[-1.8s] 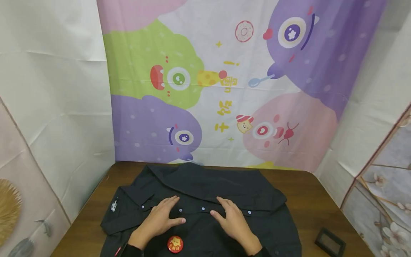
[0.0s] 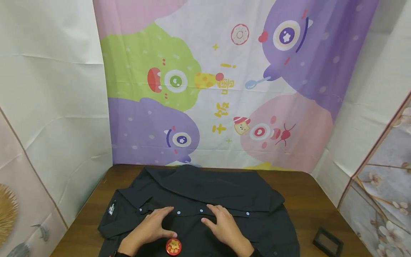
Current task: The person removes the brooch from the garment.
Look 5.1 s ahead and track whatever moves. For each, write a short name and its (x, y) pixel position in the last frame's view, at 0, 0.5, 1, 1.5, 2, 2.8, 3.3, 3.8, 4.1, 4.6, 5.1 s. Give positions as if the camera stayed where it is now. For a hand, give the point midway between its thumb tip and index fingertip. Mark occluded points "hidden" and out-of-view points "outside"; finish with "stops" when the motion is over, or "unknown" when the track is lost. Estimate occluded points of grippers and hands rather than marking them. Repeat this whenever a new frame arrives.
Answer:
left hand: (176, 216) (173, 220) (172, 226) (171, 228) (171, 230) (171, 233) (170, 236) (169, 239) stops
right hand: (202, 208) (199, 212) (197, 215) (194, 217) (192, 219) (186, 223) (182, 226) (178, 230) (176, 233) (173, 237) (171, 240)

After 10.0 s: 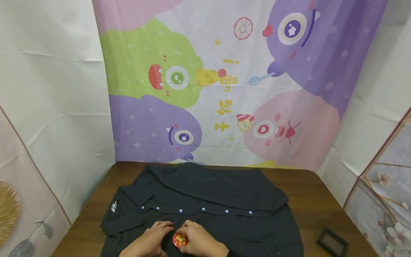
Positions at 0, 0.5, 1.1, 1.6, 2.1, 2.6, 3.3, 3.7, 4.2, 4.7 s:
round red and yellow brooch: (180, 241) (181, 239) (182, 238) (182, 237) (182, 236) (182, 235) (182, 233) (182, 231) stops
left hand: (173, 238) (172, 238) (171, 237) (173, 235) (176, 232) (178, 231) (179, 229) (179, 226) stops
right hand: (177, 237) (178, 236) (178, 235) (178, 234) (178, 233) (178, 233) (179, 230) (180, 228) stops

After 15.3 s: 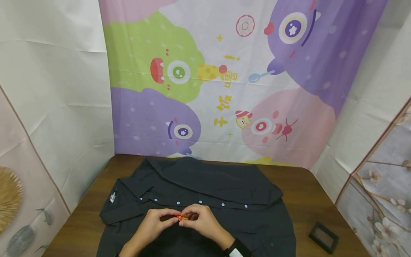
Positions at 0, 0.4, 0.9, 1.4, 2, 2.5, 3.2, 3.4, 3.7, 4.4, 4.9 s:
round red and yellow brooch: (182, 218) (183, 218) (184, 216) (185, 215) (188, 211) (191, 208) (199, 204) (200, 203) (204, 202) (210, 200) (212, 202)
right hand: (180, 214) (180, 214) (181, 214) (181, 214) (183, 209) (186, 206) (193, 202) (195, 201) (198, 200) (204, 198) (206, 200)

